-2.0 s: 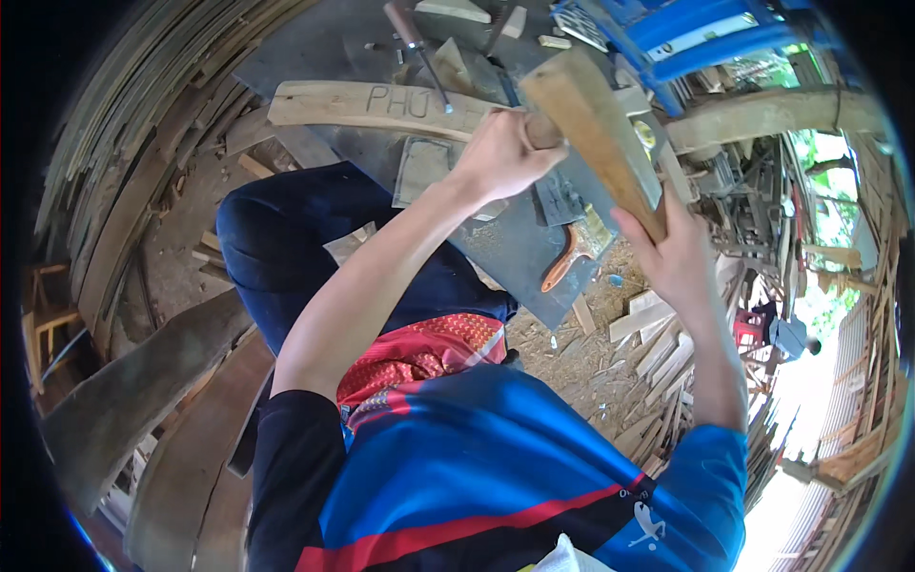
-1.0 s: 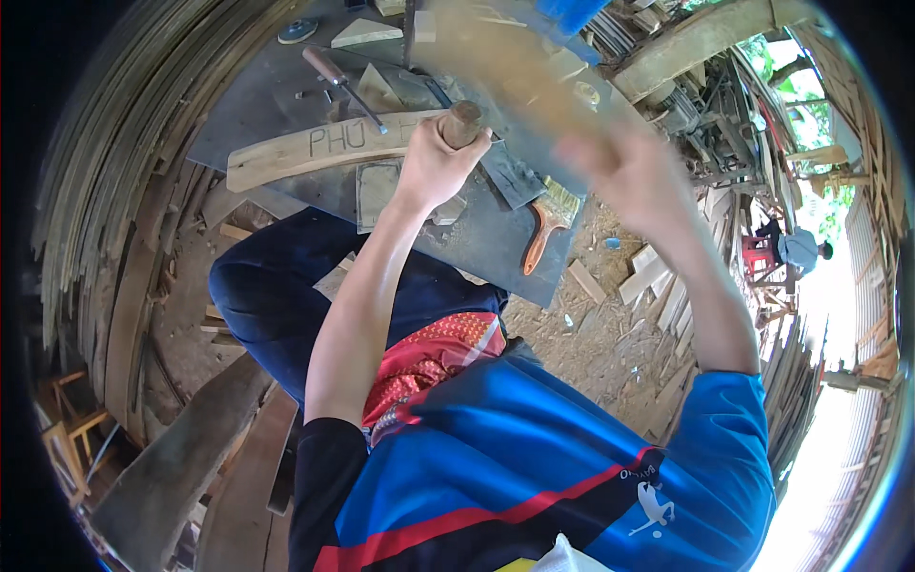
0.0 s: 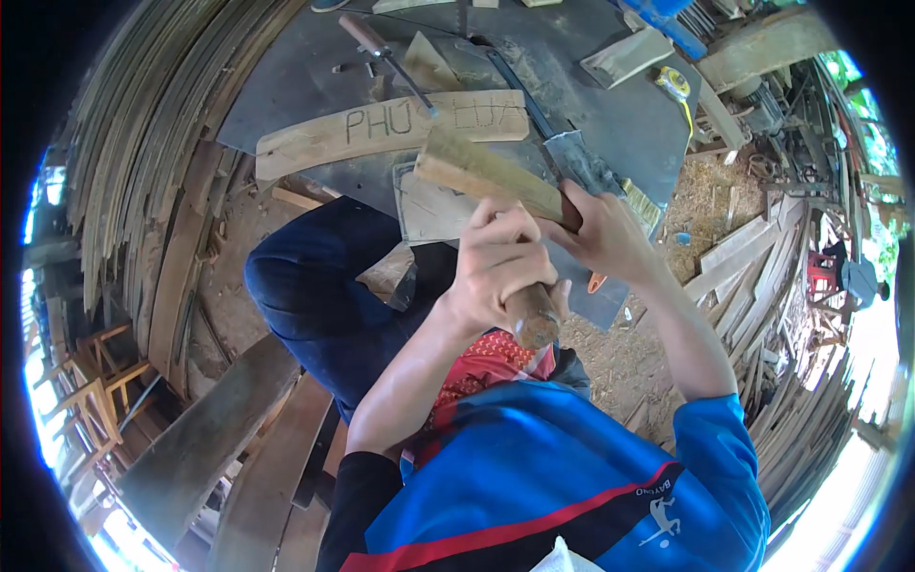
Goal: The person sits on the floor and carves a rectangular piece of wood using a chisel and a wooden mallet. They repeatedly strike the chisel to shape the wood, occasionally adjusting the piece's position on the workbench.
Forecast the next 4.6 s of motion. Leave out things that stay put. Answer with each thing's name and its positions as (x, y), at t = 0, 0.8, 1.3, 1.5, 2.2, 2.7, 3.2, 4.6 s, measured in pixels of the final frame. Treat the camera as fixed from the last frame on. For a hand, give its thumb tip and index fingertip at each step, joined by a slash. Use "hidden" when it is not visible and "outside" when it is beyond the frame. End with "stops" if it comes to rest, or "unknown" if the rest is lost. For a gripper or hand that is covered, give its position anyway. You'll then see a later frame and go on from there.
wooden mallet: (512, 186) (526, 180) (572, 191) (573, 187) (561, 190) (608, 168) (625, 147) (739, 176)
chisel with thick wooden handle: (520, 286) (423, 309) (430, 241) (443, 229) (436, 198) (476, 166) (513, 160) (522, 155)
left hand: (557, 281)/(540, 282) (445, 294)/(445, 293) (465, 214)/(461, 220) (495, 220)/(477, 215) (476, 185)/(461, 183) (517, 158)/(509, 159) (571, 178)/(553, 155) (565, 170)/(542, 162)
right hand: (538, 228)/(569, 209) (542, 214)/(568, 212) (586, 229)/(594, 238) (591, 229)/(595, 226) (582, 229)/(590, 216) (620, 229)/(632, 226) (670, 234)/(701, 212) (716, 220)/(693, 239)

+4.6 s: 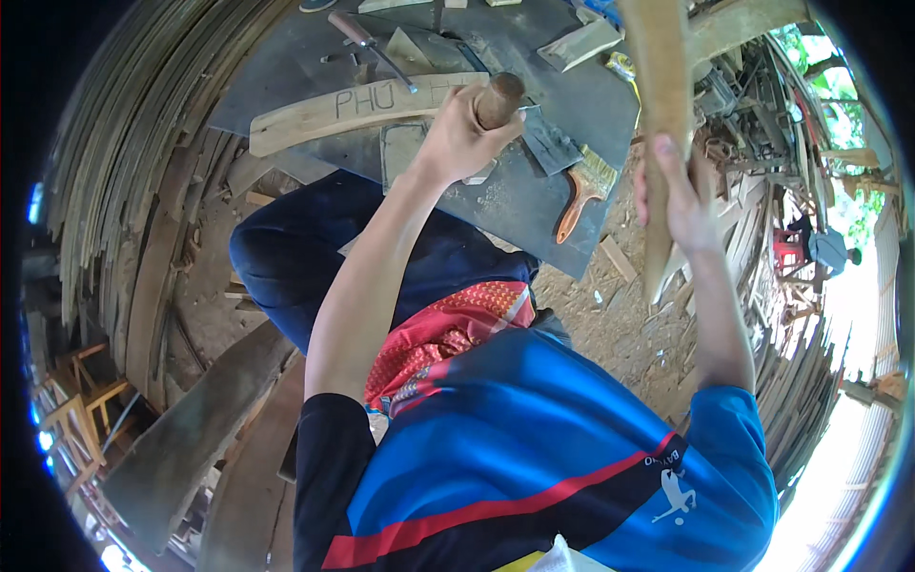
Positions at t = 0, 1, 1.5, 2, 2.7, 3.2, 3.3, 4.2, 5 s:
wooden mallet: (663, 103) (541, 228) (533, 225) (529, 223) (710, 97) (675, 39) (727, 52) (556, 182) (524, 213)
chisel with thick wooden handle: (483, 117) (439, 97) (397, 108) (423, 105) (490, 100) (501, 98) (503, 95) (458, 104) (417, 124)
left hand: (520, 125)/(501, 123) (445, 39)/(444, 61) (369, 60)/(356, 82) (414, 59)/(394, 81) (524, 102)/(506, 108) (538, 108)/(506, 123) (540, 103)/(506, 121) (484, 64)/(467, 80) (398, 102)/(406, 114)
right hand: (649, 135)/(636, 164) (548, 254)/(555, 260) (541, 253)/(548, 252) (539, 253)/(545, 250) (666, 119)/(656, 116) (666, 72)/(668, 82) (690, 58)/(681, 81) (561, 213)/(568, 219) (538, 243)/(550, 244)

